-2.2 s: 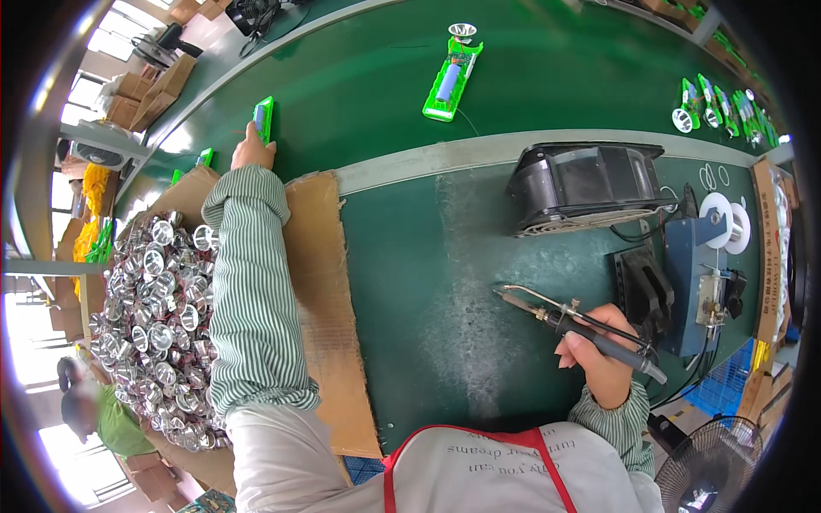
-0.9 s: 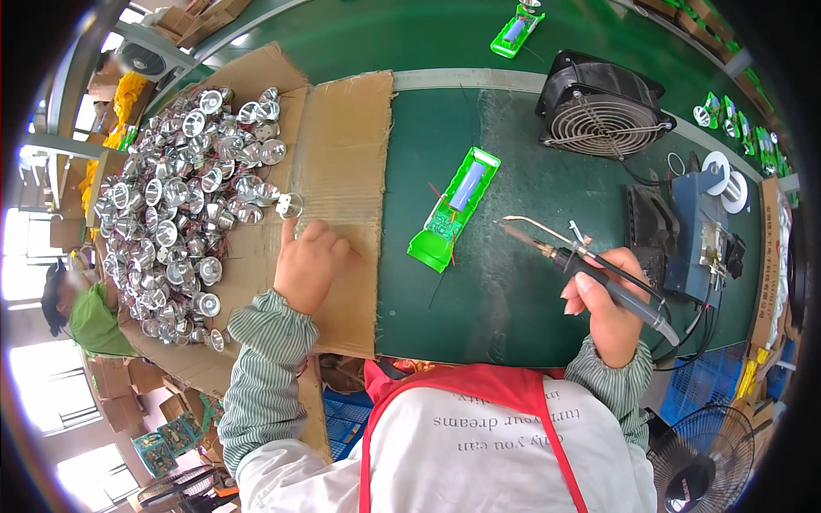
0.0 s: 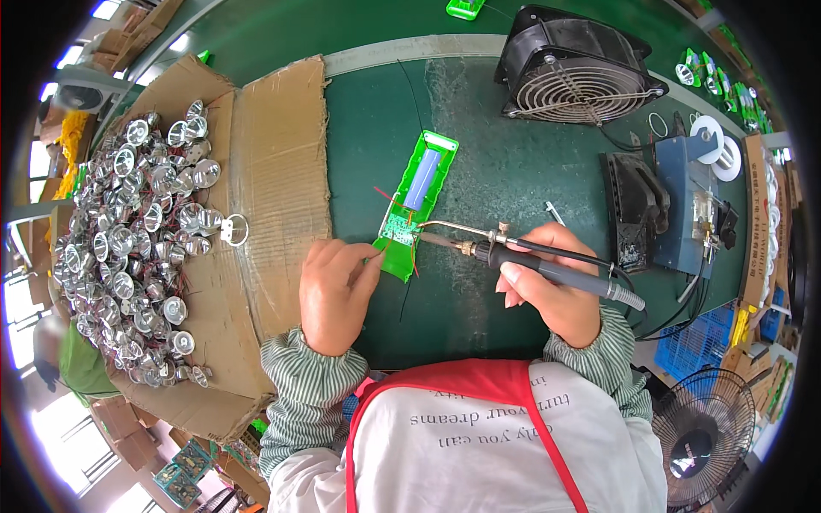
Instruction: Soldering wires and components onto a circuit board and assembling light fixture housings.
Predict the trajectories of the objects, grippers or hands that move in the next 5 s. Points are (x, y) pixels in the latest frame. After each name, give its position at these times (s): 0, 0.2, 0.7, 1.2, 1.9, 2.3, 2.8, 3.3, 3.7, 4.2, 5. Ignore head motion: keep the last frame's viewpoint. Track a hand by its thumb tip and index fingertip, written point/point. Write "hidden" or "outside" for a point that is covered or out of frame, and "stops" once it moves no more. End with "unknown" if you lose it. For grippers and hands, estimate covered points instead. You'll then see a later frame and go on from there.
soldering iron with solder feeder tube: (532, 264) (526, 262) (514, 258) (528, 258) (535, 259) (531, 259) (509, 255) (516, 253) (552, 244) (597, 246) (604, 265)
green lamp housing with battery and circuit board: (416, 205) (416, 205) (416, 205) (416, 205) (416, 205) (416, 205) (416, 205) (416, 205) (416, 205) (420, 208) (416, 232)
silver LED reflector with wires: hidden hidden hidden hidden hidden (367, 288) (363, 265) (363, 267) (379, 291) (382, 296) (492, 265)
right hand: (510, 271)/(514, 254) (502, 268)/(506, 255) (489, 264)/(495, 253) (505, 262)/(511, 253) (513, 264)/(518, 254) (508, 264)/(513, 252) (485, 259)/(487, 244) (494, 259)/(499, 245) (538, 252)/(542, 234) (587, 246)/(591, 233) (584, 261)/(584, 241)

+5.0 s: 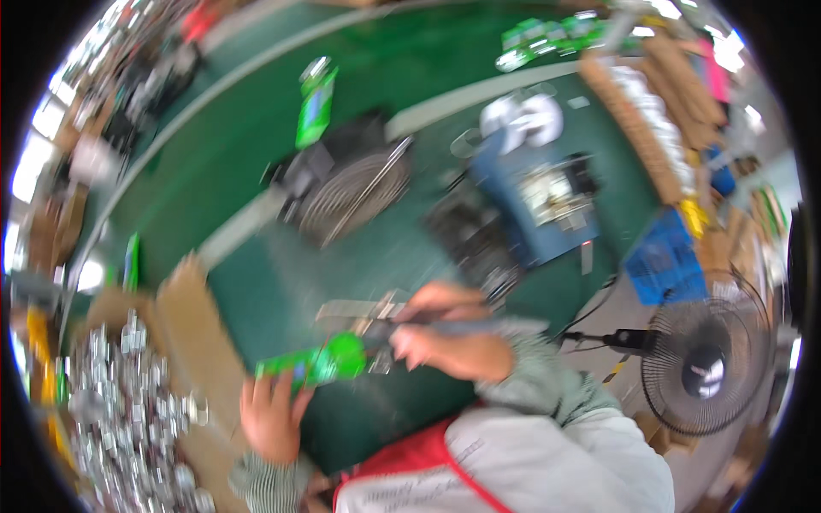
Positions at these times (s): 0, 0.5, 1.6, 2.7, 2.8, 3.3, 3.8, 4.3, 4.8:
soldering iron with solder feeder tube: (430, 330) (409, 340) (408, 356) (425, 350) (446, 353) (429, 346) (442, 342) (427, 336) (403, 308)
green lamp housing with battery and circuit board: (312, 363) (314, 366) (304, 369) (313, 359) (338, 361) (342, 374) (348, 377) (214, 249) (277, 110)
silver LED reflector with wires: (378, 360) (369, 363) hidden hidden hidden hidden (409, 382) (257, 210) (311, 69)
left hand: (304, 393)/(287, 372) (292, 375)/(285, 367) (310, 378)/(308, 372) (311, 378)/(307, 370) (307, 382)/(305, 373) (303, 380)/(296, 371) (291, 385)/(277, 361) (205, 285)/(194, 275) (252, 157)/(251, 144)
right hand: (404, 340)/(401, 322) (377, 355)/(376, 342) (389, 370)/(391, 359) (392, 368)/(390, 354) (394, 368)/(391, 356) (392, 364)/(396, 356) (405, 361)/(406, 351) (390, 351)/(394, 345) (372, 318)/(378, 314)

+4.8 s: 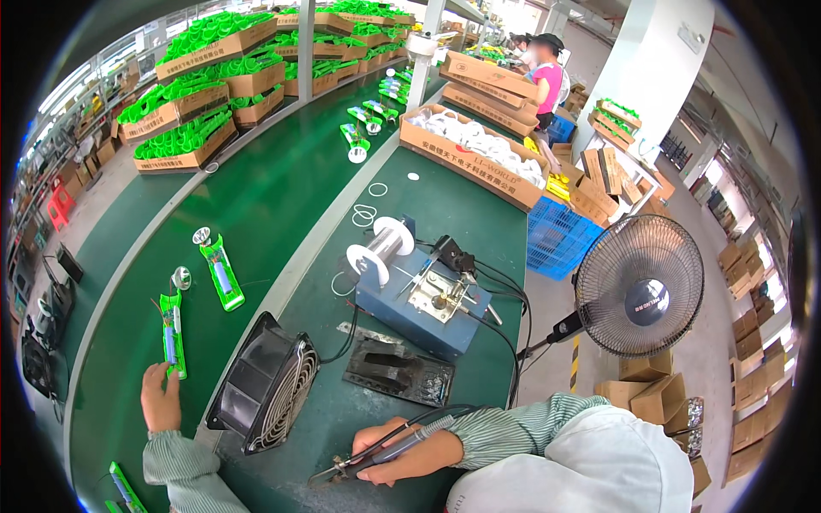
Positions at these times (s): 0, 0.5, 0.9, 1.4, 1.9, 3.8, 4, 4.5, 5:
soldering iron with solder feeder tube: (382, 455) (382, 457) (381, 458) (412, 457) (439, 456) outside outside outside outside
green lamp housing with battery and circuit board: (126, 489) (124, 478) (128, 472) (275, 511) outside outside stops
left hand: (169, 378)/(162, 365) (133, 492)/(108, 473) (138, 490)/(113, 467) outside outside outside stops
right hand: (365, 478)/(367, 471) (364, 481)/(364, 474) (363, 482)/(363, 476) (396, 481)/(393, 474) (430, 471)/(425, 461) outside stops

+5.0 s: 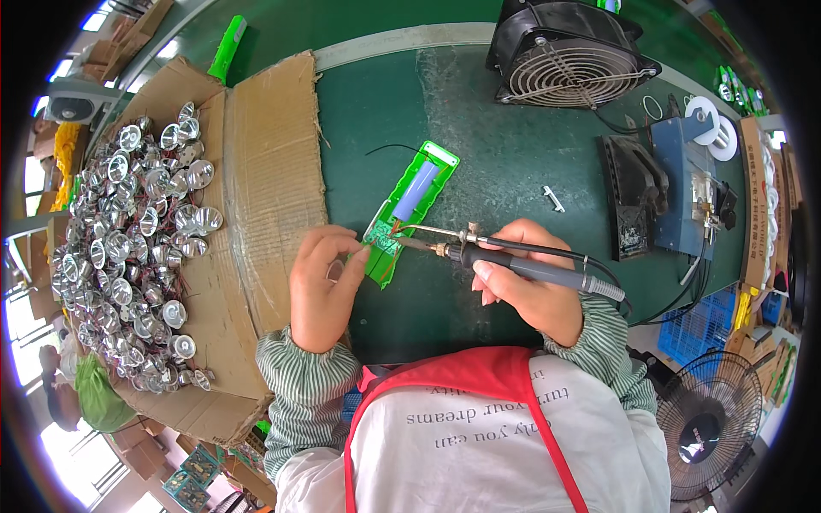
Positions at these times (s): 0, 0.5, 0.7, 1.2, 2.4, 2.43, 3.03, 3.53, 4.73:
soldering iron with solder feeder tube: (511, 262) (496, 259) (495, 258) (509, 263) (498, 259) (499, 258) (510, 264) (501, 264) (567, 239)
green lamp housing with battery and circuit board: (407, 212) (407, 212) (407, 212) (407, 212) (407, 212) (407, 212) (407, 212) (407, 212) (385, 104)
left hand: (361, 255)/(356, 251) (362, 252)/(356, 249) (364, 252)/(358, 249) (365, 252)/(359, 250) (364, 252)/(360, 248) (364, 252)/(360, 248) (364, 252)/(360, 248) (373, 261)/(368, 255) (364, 173)/(351, 139)
right hand: (481, 270)/(485, 256) (469, 267)/(473, 254) (467, 264)/(471, 253) (482, 270)/(486, 256) (470, 265)/(474, 254) (472, 265)/(476, 255) (482, 269)/(486, 256) (471, 272)/(477, 260) (551, 241)/(555, 227)

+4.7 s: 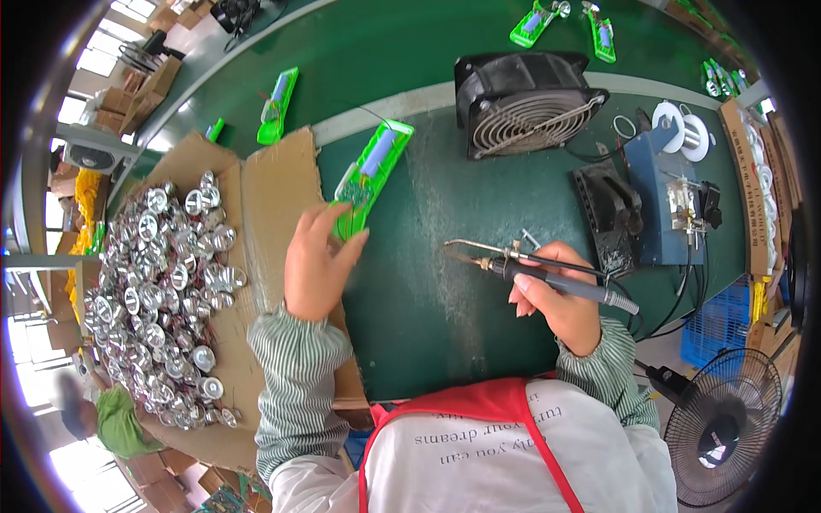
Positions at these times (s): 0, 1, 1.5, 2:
soldering iron with solder feeder tube: (539, 276) (551, 254) (555, 266) (549, 277)
green lamp housing with battery and circuit board: (368, 180) (473, 24) stops
green lamp housing with battery and circuit board: (277, 105) (293, 97) (390, 262) (387, 270)
left hand: (360, 239)/(346, 210) (293, 122)/(283, 88) (400, 313)/(387, 269) (225, 259)/(214, 267)
right hand: (524, 280)/(526, 266) (529, 256)/(532, 245) (550, 268)/(554, 253) (542, 282)/(546, 267)

